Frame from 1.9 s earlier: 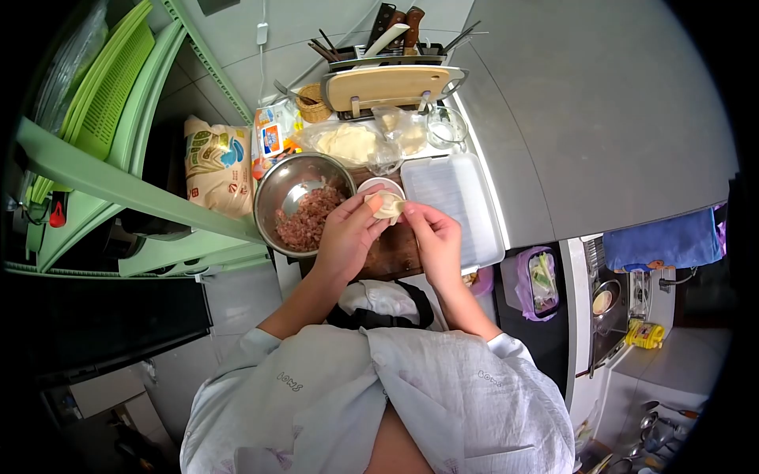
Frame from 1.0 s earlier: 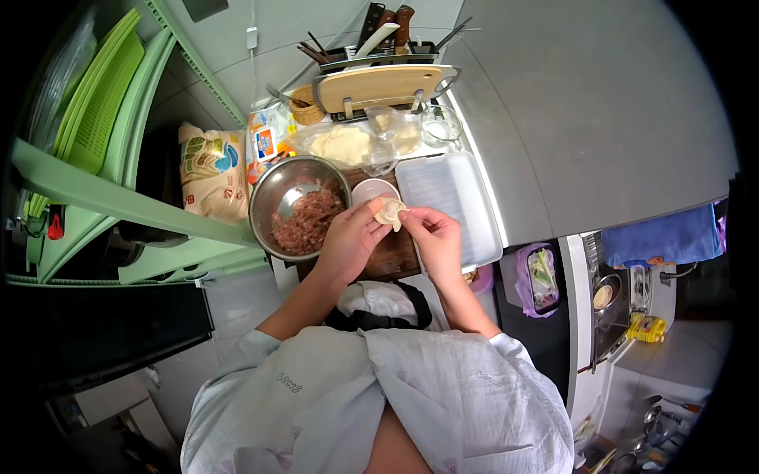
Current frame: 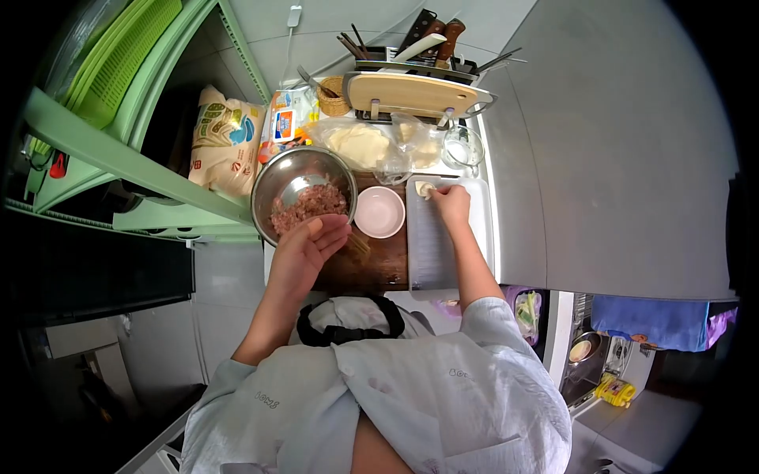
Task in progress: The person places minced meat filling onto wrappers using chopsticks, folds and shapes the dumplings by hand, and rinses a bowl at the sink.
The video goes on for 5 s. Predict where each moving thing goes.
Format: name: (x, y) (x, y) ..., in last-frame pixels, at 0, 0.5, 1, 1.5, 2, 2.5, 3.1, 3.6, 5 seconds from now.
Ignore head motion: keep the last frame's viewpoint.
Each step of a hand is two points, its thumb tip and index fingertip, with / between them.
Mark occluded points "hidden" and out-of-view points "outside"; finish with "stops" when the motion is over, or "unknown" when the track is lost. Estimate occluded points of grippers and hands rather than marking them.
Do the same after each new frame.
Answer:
left hand: (312, 223)/(334, 216) (294, 216)/(321, 205) (258, 189)/(282, 184) (257, 212)/(259, 204) (251, 227)/(256, 217) (263, 211)/(270, 203) (262, 224)/(268, 215) (283, 220)/(292, 213) (269, 224)/(279, 222)
right hand: (432, 190)/(440, 195) (458, 247)/(457, 253) (397, 253)/(406, 264) (356, 191)/(356, 204) (469, 239)/(419, 233) (381, 287)/(384, 281) (438, 288)/(424, 260) (405, 297)/(415, 272) (386, 327)/(389, 345)

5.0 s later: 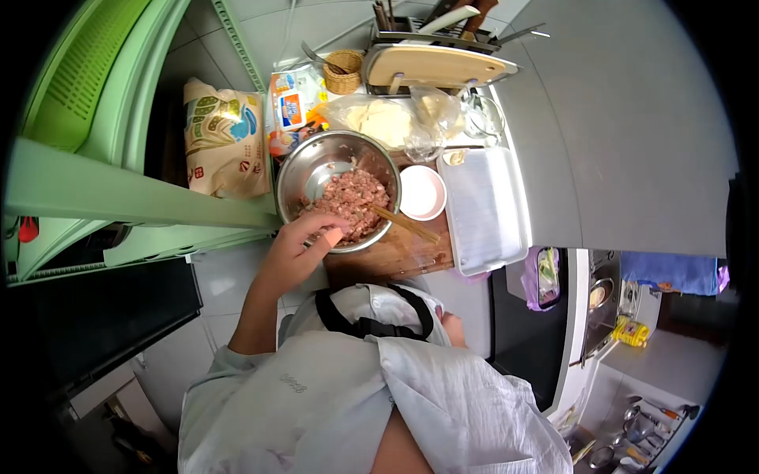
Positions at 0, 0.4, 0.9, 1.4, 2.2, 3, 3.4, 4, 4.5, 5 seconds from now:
dumpling wrapper / dumpling: hidden hidden hidden hidden (329, 199) (300, 236) (290, 236) (278, 240) (291, 237) (323, 217)
pair of wooden chopsticks: (406, 223) (406, 223) (406, 223) (406, 223) (406, 223) (416, 217) (405, 213) (389, 207) (388, 197) (394, 219)
left hand: (334, 233)/(342, 227) (318, 235)/(326, 229) (316, 241)/(322, 233) (296, 242)/(307, 237) (330, 203)/(345, 190) (272, 219)/(299, 209) (261, 222)/(287, 209) (252, 228)/(280, 211) (268, 226)/(289, 211) (295, 203)/(321, 189)
right hand: (435, 307)/(439, 324) (430, 320)/(436, 321) (389, 124)/(390, 121) (386, 119)/(391, 115) (415, 226)/(423, 225) (432, 204)/(416, 222) (421, 202)/(403, 214) (402, 194)/(388, 210) (424, 186)/(399, 195) (447, 207)/(418, 220)

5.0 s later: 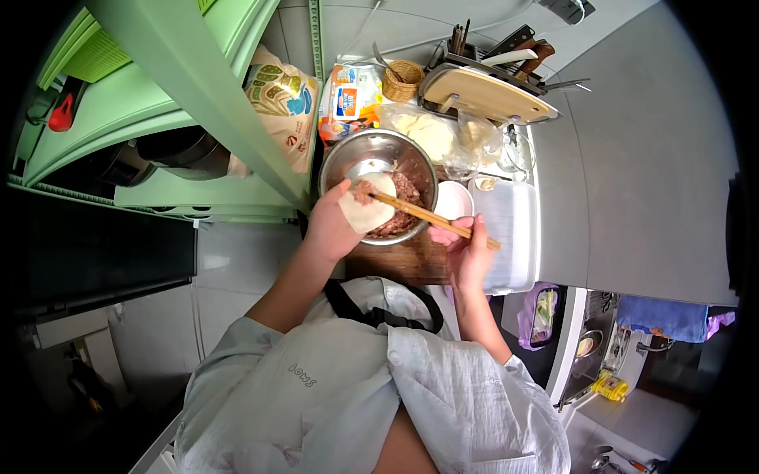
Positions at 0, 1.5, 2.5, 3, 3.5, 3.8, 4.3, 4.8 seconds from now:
dumpling wrapper / dumpling: (368, 203) (397, 211) (429, 253) (419, 281) (415, 252) (415, 228) (373, 204) (410, 210)
pair of wooden chopsticks: (433, 219) (488, 247) (521, 301) (515, 330) (521, 302) (504, 278) (408, 219) (417, 253)
left hand: (345, 182)/(372, 176) (374, 189)/(402, 179) (409, 232)/(437, 225) (396, 264)/(425, 249) (389, 235)/(421, 220) (391, 210)/(418, 193) (351, 177)/(382, 176) (396, 185)/(418, 184)
right hand: (484, 217)/(456, 224) (550, 247)/(515, 260) (571, 305)/(539, 314) (566, 332)/(532, 340) (576, 313)/(538, 320) (563, 288)/(525, 294) (416, 223)/(414, 219) (448, 228)/(460, 218)

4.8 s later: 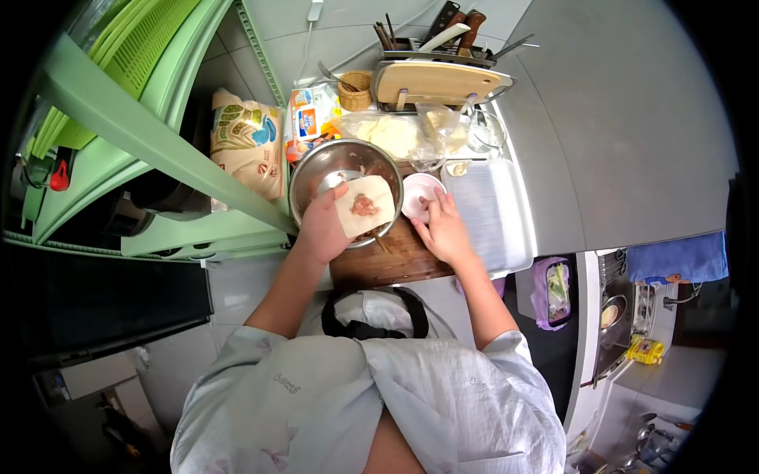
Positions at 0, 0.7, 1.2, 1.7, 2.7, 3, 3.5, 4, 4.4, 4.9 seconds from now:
dumpling wrapper / dumpling: (364, 206) (383, 230) (365, 221) (370, 216) (379, 219) (375, 219) (396, 238) (407, 256) (408, 251) (421, 237)
left hand: (344, 186)/(368, 180) (367, 224)/(393, 203) (337, 200)/(366, 189) (338, 197)/(369, 184) (342, 195)/(377, 179) (339, 195)/(373, 178) (374, 206)/(408, 203) (418, 272)/(431, 257) (419, 269)/(427, 246) (418, 247)/(422, 236)
right hand: (417, 218)/(429, 206) (414, 228)/(420, 218) (420, 210)/(428, 205) (400, 269)/(407, 256) (422, 231)/(432, 219) (427, 258)/(436, 249) (433, 248)/(433, 240) (413, 251)/(414, 241) (417, 247)/(417, 239) (429, 237)/(431, 228)

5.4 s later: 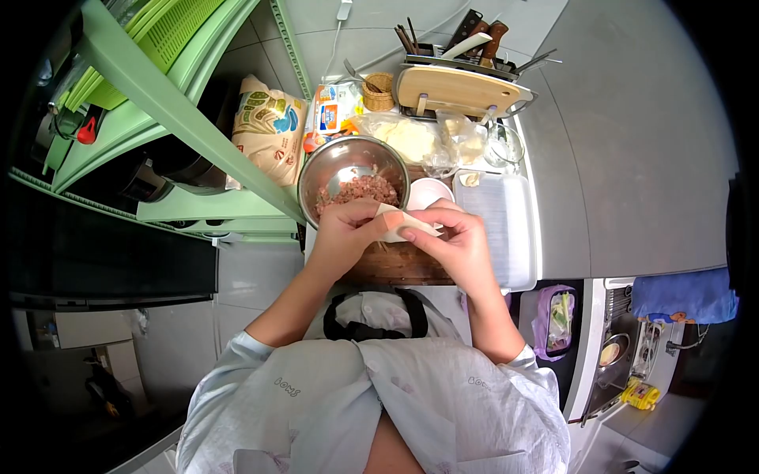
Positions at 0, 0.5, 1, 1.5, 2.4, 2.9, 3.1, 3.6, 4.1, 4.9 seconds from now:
dumpling wrapper / dumpling: (400, 224) (394, 232) (387, 225) (401, 241) (412, 230) (411, 233) (411, 234) (412, 238) (397, 233) (381, 232)
left hand: (395, 221)/(399, 220) (392, 218)/(401, 217) (374, 202)/(388, 210) (398, 220)/(409, 217) (395, 236)/(399, 233) (395, 245)/(395, 244) (389, 248)/(389, 248) (375, 257)/(375, 250) (385, 244)/(387, 240) (373, 233)/(382, 226)
right hand: (407, 232)/(409, 226) (398, 231)/(398, 231) (412, 231)/(412, 236) (411, 241)/(411, 233) (412, 222)/(410, 220) (418, 221)/(414, 220) (421, 221)/(417, 220) (424, 227)/(422, 227) (393, 240)/(393, 229) (396, 238)/(397, 232)

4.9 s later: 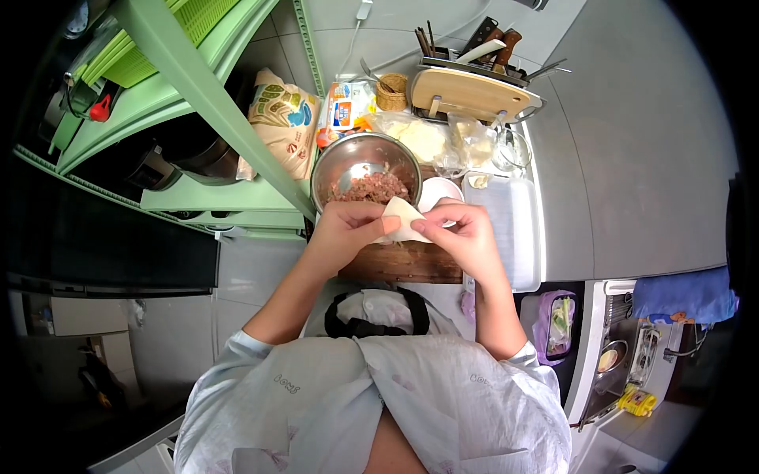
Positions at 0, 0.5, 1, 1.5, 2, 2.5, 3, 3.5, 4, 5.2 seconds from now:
dumpling wrapper / dumpling: (401, 222) (400, 223) (416, 209) (415, 205) (416, 211) (417, 220) (419, 229) (484, 201) (494, 188) (497, 186)
left hand: (394, 222)/(402, 216) (391, 233)/(397, 226) (400, 216)/(406, 208) (401, 215)/(406, 205) (405, 215)/(413, 208) (405, 213)/(411, 203) (414, 222)/(417, 211) (401, 216)/(406, 207) (360, 215)/(367, 211) (305, 218)/(307, 243)
right hand: (415, 228)/(416, 223) (428, 233)/(425, 218) (437, 216)/(441, 206) (423, 219)/(418, 213) (423, 217)/(416, 212) (424, 228)/(418, 231) (419, 236)/(414, 246) (488, 210)/(487, 221) (501, 186)/(504, 199) (421, 141)/(422, 135)

